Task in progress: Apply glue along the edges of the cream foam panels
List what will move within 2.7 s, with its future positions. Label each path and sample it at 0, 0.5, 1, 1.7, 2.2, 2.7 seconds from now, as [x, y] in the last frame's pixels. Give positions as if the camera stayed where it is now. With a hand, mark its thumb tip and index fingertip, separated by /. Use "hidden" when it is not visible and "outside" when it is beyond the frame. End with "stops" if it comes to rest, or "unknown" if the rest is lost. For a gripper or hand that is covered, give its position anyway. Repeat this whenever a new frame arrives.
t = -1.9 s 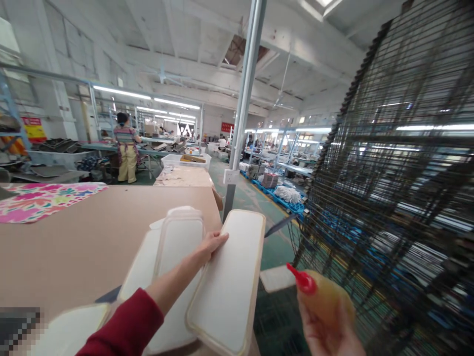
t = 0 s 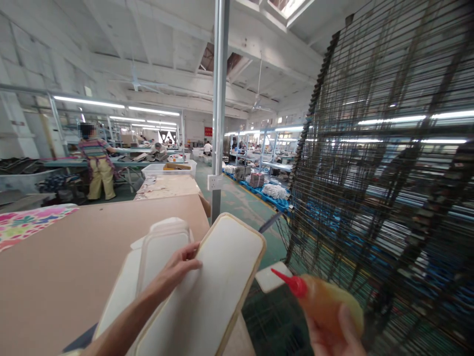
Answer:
cream foam panel: [207, 294] [218, 295] [222, 301] [218, 304] [220, 300] [207, 312]
glue bottle with red nozzle: hidden [299, 306] [293, 306] [289, 303] [295, 306] [302, 309]
left hand: [203, 264]/[212, 249] [201, 284]/[207, 262] [196, 302]/[209, 277] [196, 312]/[214, 288] [197, 309]/[216, 288] [202, 288]/[210, 266]

